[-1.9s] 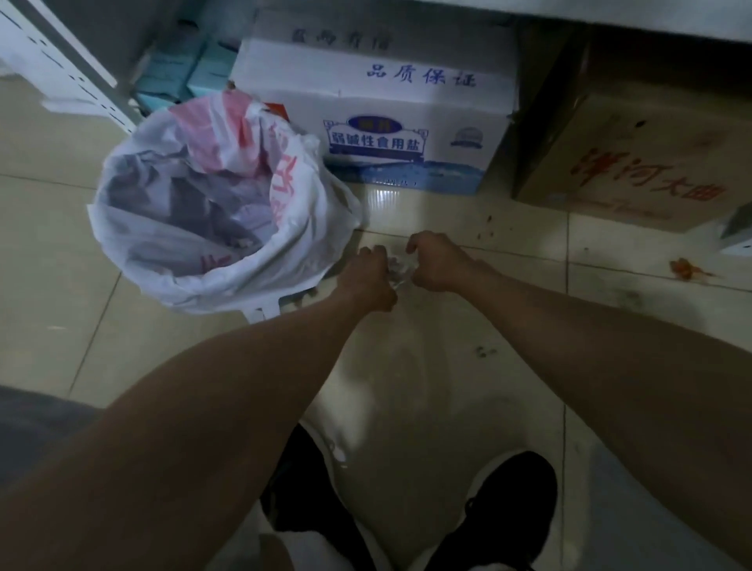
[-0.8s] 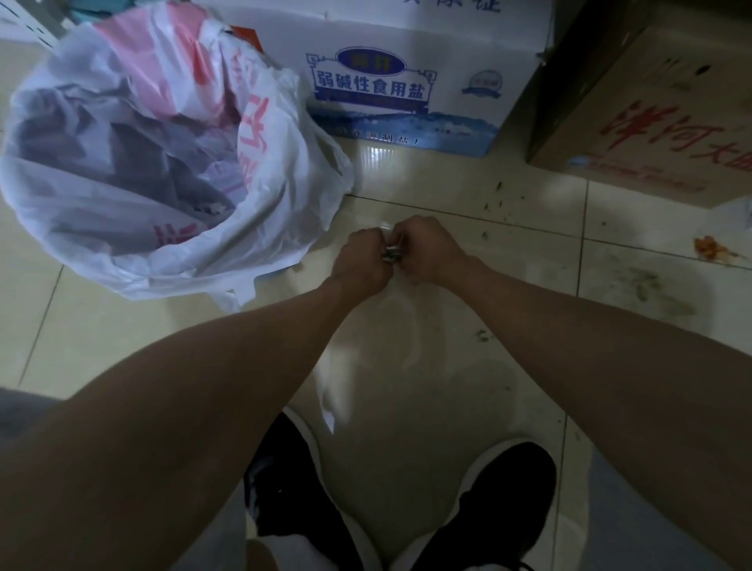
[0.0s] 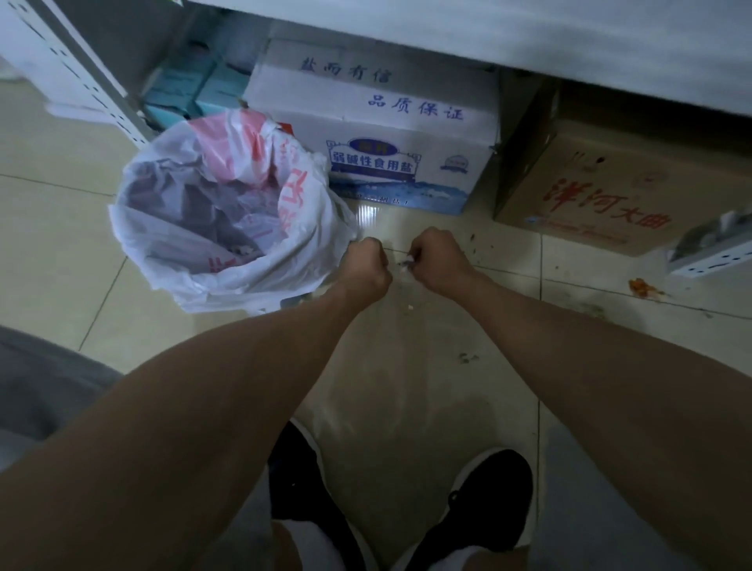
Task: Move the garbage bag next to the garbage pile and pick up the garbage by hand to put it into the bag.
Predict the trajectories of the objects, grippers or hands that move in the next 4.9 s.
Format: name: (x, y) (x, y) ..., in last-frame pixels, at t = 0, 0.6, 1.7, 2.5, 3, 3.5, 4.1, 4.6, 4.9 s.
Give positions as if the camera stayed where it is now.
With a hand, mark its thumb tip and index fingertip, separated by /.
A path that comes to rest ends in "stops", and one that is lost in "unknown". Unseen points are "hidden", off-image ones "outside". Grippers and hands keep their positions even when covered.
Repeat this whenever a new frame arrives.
crumpled clear plastic scrap: (405, 266) (387, 192) hidden hidden hidden hidden hidden hidden hidden
left hand: (378, 267)/(381, 264) (354, 188)/(354, 182) (206, 191)/(205, 204) (368, 209)/(370, 200) (375, 297)/(375, 283) (383, 296)/(380, 289) (363, 292)/(364, 278) (342, 314)/(357, 303) (349, 319)/(360, 304)
right hand: (406, 263)/(413, 263) (400, 198)/(400, 188) (272, 189)/(262, 185) (424, 199)/(418, 183) (431, 285)/(427, 277) (412, 300)/(413, 288) (424, 295)/(425, 287) (432, 297)/(433, 291) (433, 299)/(434, 293)

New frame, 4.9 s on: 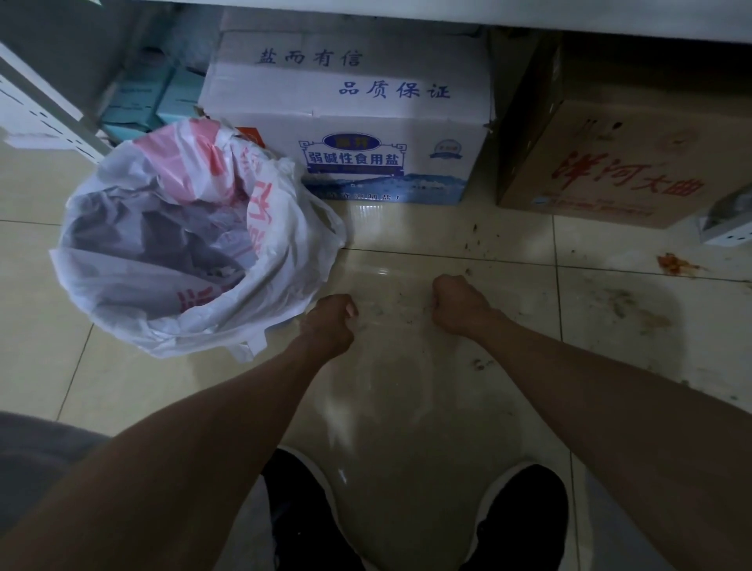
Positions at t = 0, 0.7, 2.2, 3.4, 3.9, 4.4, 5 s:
bin lined with white and red plastic bag: (196, 238) (196, 238) (196, 238) (205, 230) (135, 224) stops
left hand: (346, 336)/(357, 318) (345, 268)/(362, 246) (70, 252)/(67, 249) (24, 217)/(12, 222) outside outside outside
right hand: (437, 305)/(437, 297) (430, 215)/(422, 210) (175, 172)/(165, 179) (200, 172)/(215, 168) (106, 163)/(129, 135) (110, 159)/(124, 147) (102, 131)/(131, 133)

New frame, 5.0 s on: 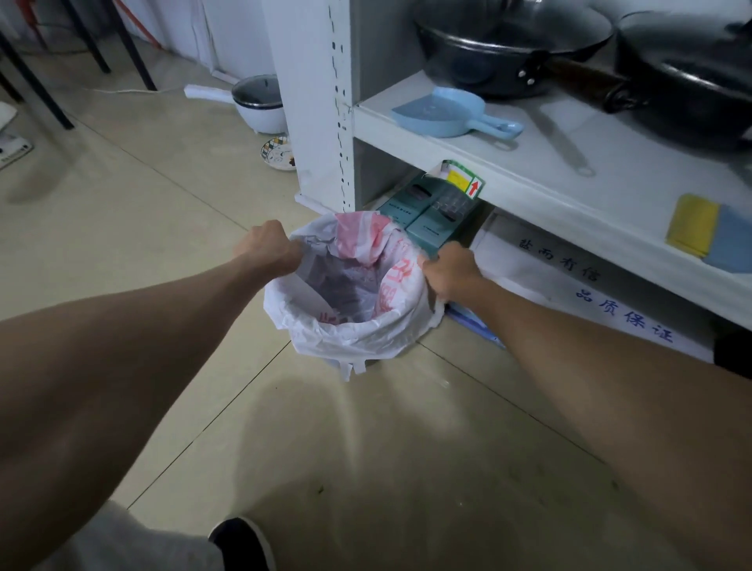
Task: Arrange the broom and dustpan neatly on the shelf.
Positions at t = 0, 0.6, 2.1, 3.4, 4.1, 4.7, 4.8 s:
small blue hand broom with yellow bristles: (719, 233) (719, 233) (689, 233) (471, 141) (440, 111) (443, 119) (447, 116)
left hand: (299, 235)/(276, 236) (478, 204)/(460, 197) (569, 244)/(553, 206) (392, 189)/(387, 168) (375, 125)/(367, 98) (382, 134)/(369, 111) (383, 133)/(370, 111)
right hand: (424, 258)/(434, 263) (623, 227)/(616, 233) outside (541, 162)/(541, 143) (489, 106)/(492, 89) (491, 120)/(498, 93) (494, 118)/(502, 94)

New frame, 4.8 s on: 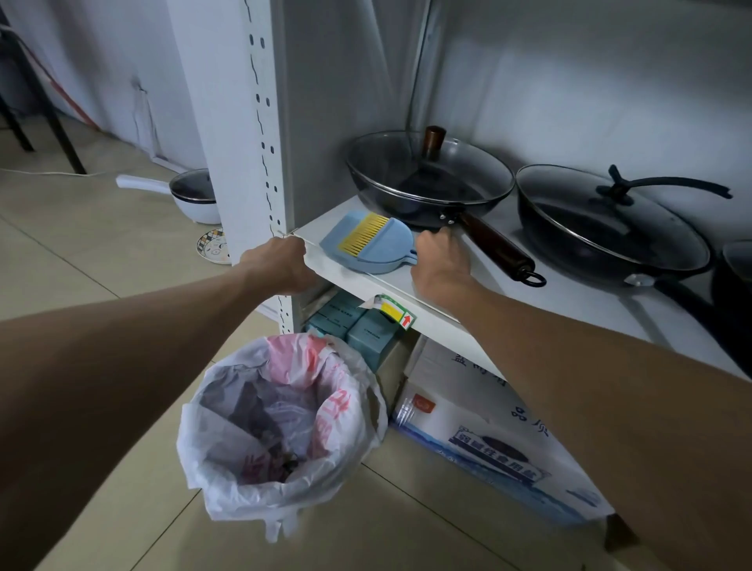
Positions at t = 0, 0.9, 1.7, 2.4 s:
left hand: (314, 273)/(302, 247) (317, 272)/(306, 250) (329, 277)/(313, 258) (321, 282)/(311, 256)
right hand: (419, 261)/(425, 239) (423, 247)/(422, 233) (423, 250)/(427, 247) (428, 255)/(432, 239)

